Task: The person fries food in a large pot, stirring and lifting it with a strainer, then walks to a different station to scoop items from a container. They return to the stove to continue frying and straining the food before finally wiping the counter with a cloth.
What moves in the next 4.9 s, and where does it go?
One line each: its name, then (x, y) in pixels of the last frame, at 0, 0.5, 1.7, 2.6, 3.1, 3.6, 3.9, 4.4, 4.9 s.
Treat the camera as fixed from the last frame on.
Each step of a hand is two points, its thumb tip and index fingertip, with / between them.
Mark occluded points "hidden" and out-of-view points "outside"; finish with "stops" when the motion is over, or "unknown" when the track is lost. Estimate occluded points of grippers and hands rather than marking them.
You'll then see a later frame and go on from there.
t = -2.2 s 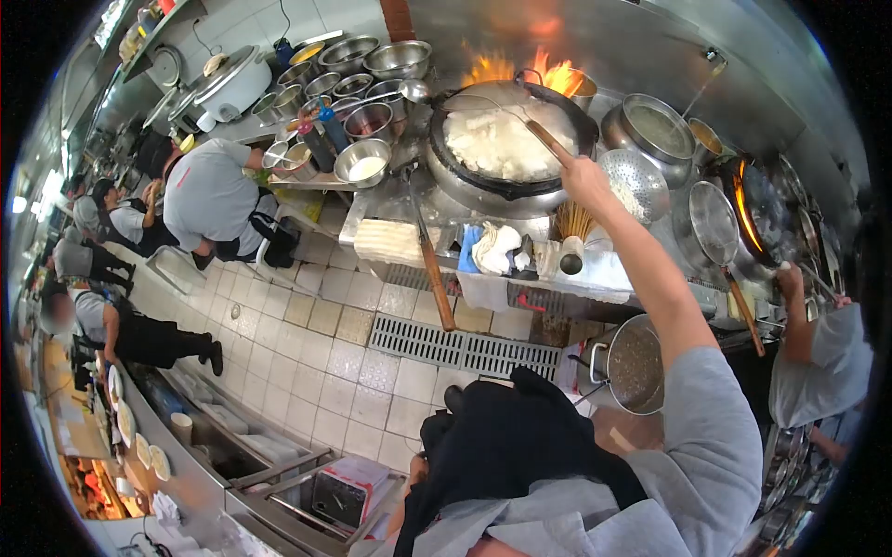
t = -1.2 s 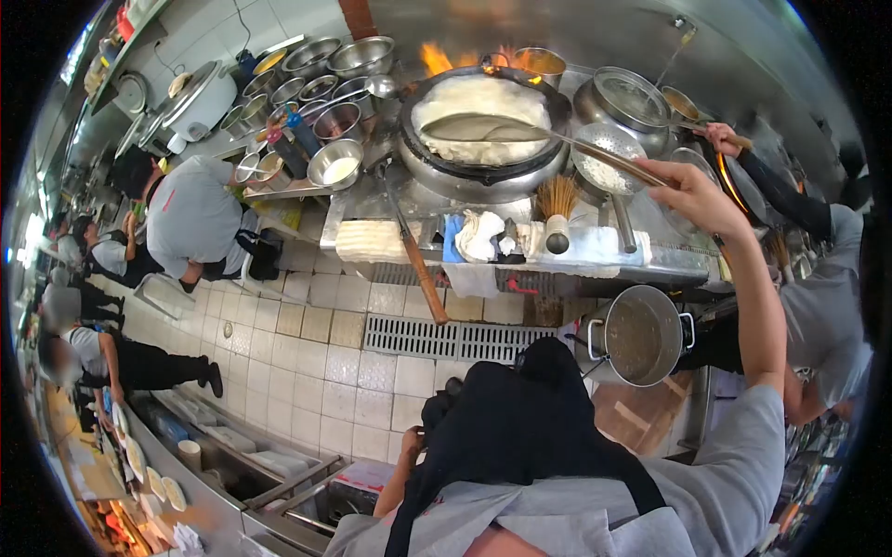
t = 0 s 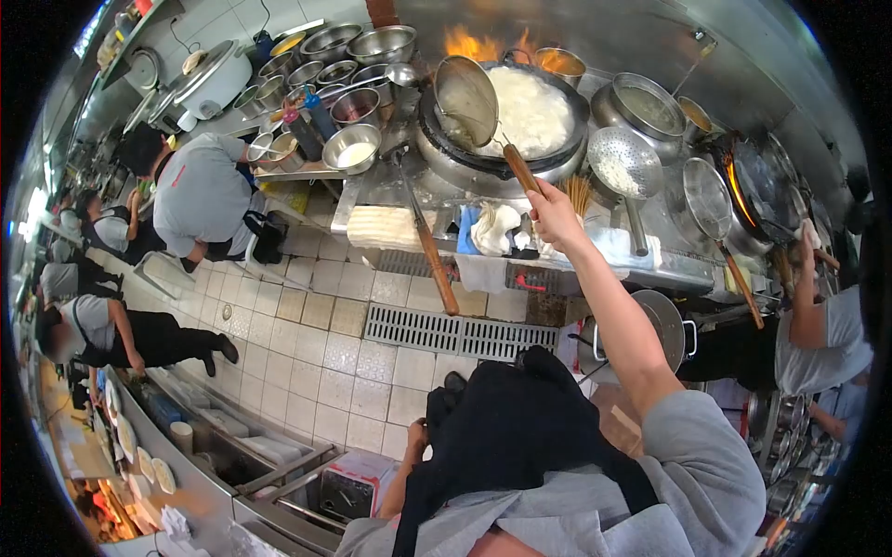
wire mesh strainer with wooden handle: (474, 111) (510, 112) (583, 99) (556, 108) (559, 81) (586, 83) (653, 159) (553, 73) (557, 79)
left hand: (429, 425)/(428, 420) (428, 432)/(427, 427) (436, 428)/(435, 423) (436, 441)/(433, 437) (436, 435)/(433, 430) (437, 432)/(433, 427) (435, 430)/(432, 424) (439, 421)/(439, 414) (446, 455)/(444, 450)
right hand: (532, 194)/(530, 182) (575, 197)/(568, 208) (595, 169)/(589, 171) (572, 155)/(571, 165) (608, 153)/(600, 150) (645, 179)/(636, 168) (669, 249)/(679, 226) (597, 142)/(594, 120) (626, 146)/(618, 126)

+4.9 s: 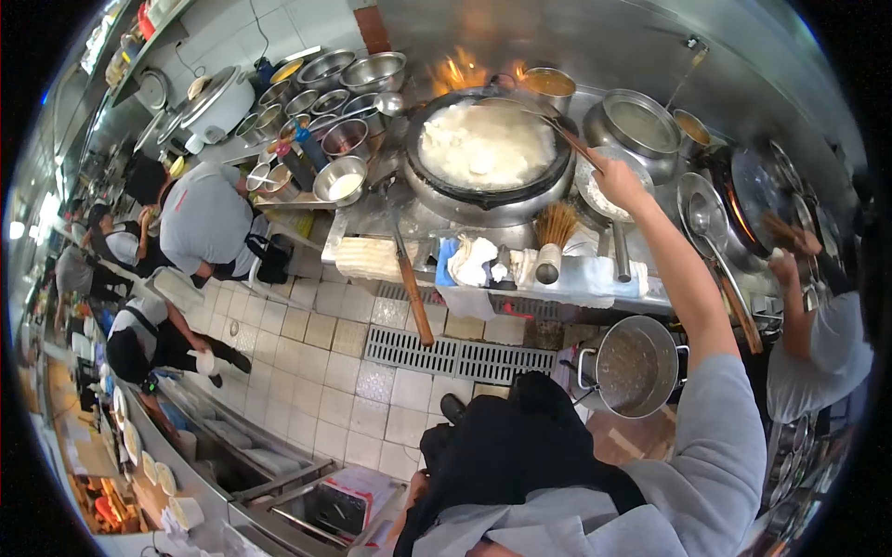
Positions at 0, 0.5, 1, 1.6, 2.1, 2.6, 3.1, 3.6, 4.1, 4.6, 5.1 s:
wire mesh strainer with wooden handle: (527, 107) (543, 141) (502, 151) (499, 126) (546, 170) (502, 170) (529, 92) (541, 105) (528, 125) (531, 128) (507, 92)
left hand: (431, 476)/(430, 470) (423, 441)/(422, 433) (424, 442)/(423, 437) (425, 452)/(424, 446) (418, 430)/(418, 424) (419, 440)/(420, 434) (420, 455)/(418, 449) (427, 466)/(425, 462) (431, 459)/(426, 454) (424, 460)/(417, 453) (413, 461)/(415, 454)
right hand: (601, 173)/(593, 152) (671, 199)/(656, 170) (604, 246)/(602, 220) (584, 209)/(574, 181) (654, 259)/(645, 226) (573, 270)/(575, 238) (591, 159)/(591, 147) (620, 150)/(615, 150) (595, 174)/(596, 182) (587, 194)/(585, 198) (578, 183)/(571, 177)

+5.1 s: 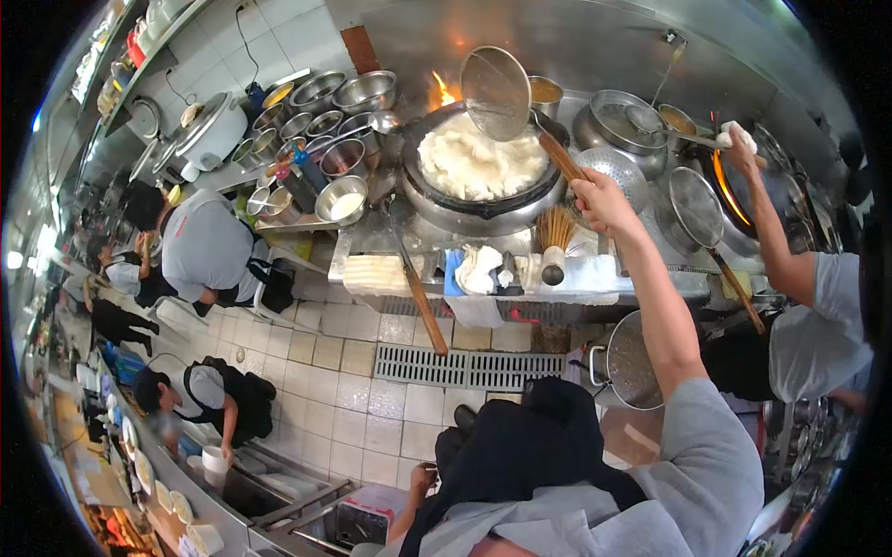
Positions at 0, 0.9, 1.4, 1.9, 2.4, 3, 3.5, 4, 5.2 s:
wire mesh strainer with wooden handle: (503, 103) (624, 137) (537, 119) (511, 138) (519, 119) (543, 116) (622, 154) (533, 107) (535, 139)
left hand: (435, 472)/(436, 465) (438, 451)/(440, 444) (442, 465)/(441, 456) (448, 480)/(445, 475) (438, 474)/(436, 467) (437, 462)/(437, 455) (438, 465)/(437, 459) (440, 458)/(438, 451) (433, 461)/(433, 453)
right hand: (577, 184)/(570, 179) (649, 265)/(659, 237) (584, 179)/(577, 180) (549, 187)/(551, 199) (584, 185)/(575, 179) (618, 200)/(609, 189) (646, 261)/(657, 237) (575, 166)/(572, 163) (616, 271)/(619, 238)

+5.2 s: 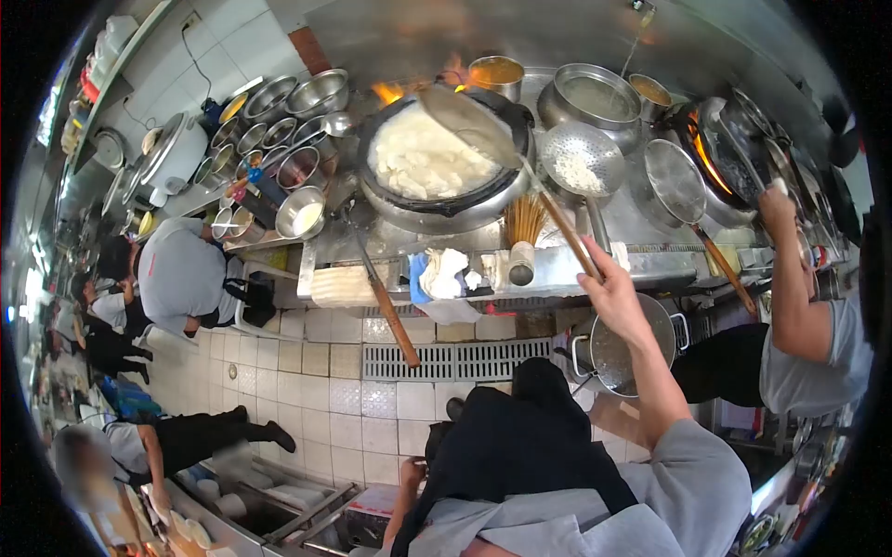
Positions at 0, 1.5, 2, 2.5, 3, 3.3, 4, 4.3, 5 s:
wire mesh strainer with wooden handle: (482, 135) (403, 162) (444, 147) (604, 172) (634, 168) (655, 162) (621, 181) (649, 179) (698, 252)
perforated steel colander scoop: (581, 163) (581, 163) (581, 163) (581, 163) (593, 165) (590, 166) (575, 152) (594, 142) (563, 164)
left hand: (423, 465)/(423, 457) (415, 471)/(415, 462) (401, 457)/(405, 450) (580, 334)/(582, 323) (620, 246)/(602, 233) (601, 221)/(602, 226) (563, 235)/(560, 235) (575, 228)/(570, 222) (570, 210)/(572, 218)
right hand: (585, 276)/(586, 238) (491, 255)/(494, 232) (508, 227)/(510, 201) (642, 260)/(642, 228) (684, 223)/(678, 214) (711, 246)/(704, 223) (651, 297)/(644, 290) (663, 300)/(656, 288) (649, 345)/(645, 342)

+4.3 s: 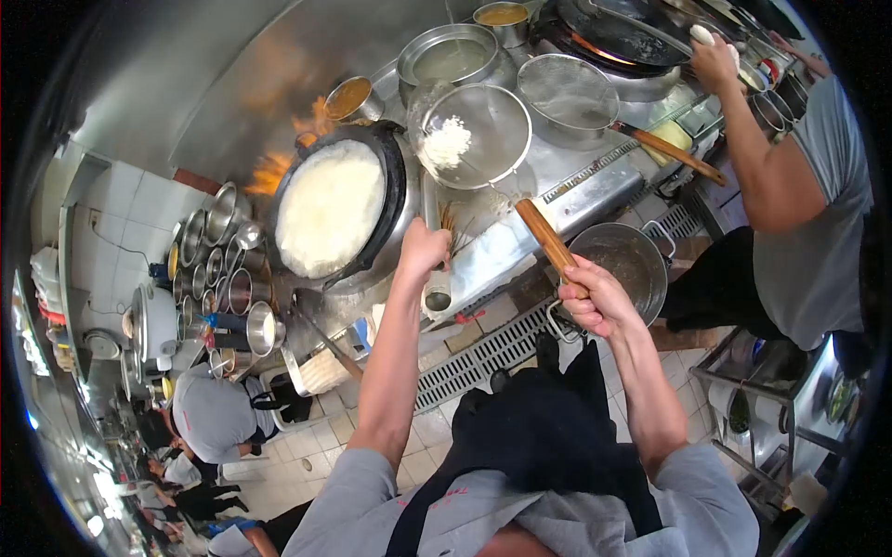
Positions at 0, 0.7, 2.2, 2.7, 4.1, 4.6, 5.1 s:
wire mesh strainer with wooden handle: (482, 146) (573, 205) outside hidden hidden hidden hidden
perforated steel colander scoop: (435, 128) (438, 159) hidden hidden hidden hidden hidden
left hand: (449, 238)/(442, 234) (457, 204)/(466, 210) (621, 508)/(633, 502) (630, 499)/(634, 492) outside unknown
right hand: (570, 270)/(559, 259) (575, 329)/(570, 326) outside outside unknown

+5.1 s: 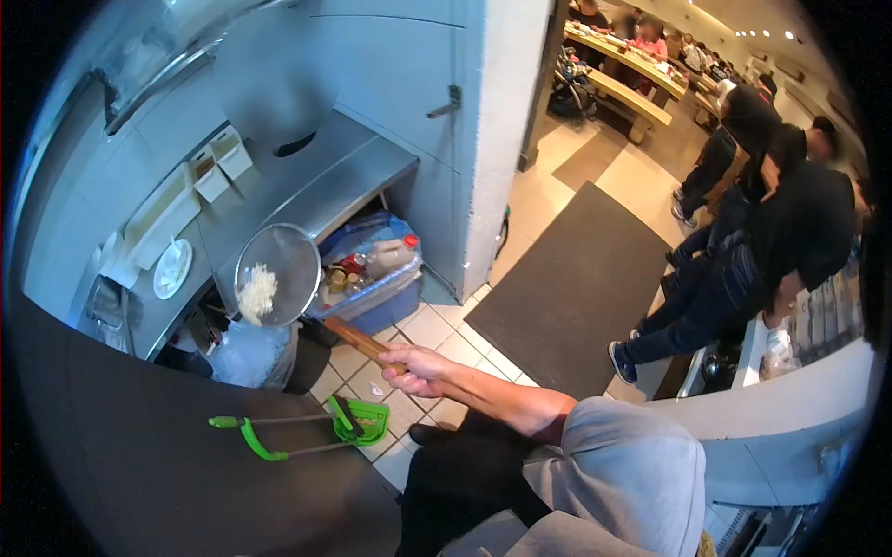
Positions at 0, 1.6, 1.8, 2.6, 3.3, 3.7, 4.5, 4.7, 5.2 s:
wire mesh strainer with wooden handle: (286, 283) hidden (287, 209) (555, 514) outside outside outside hidden hidden

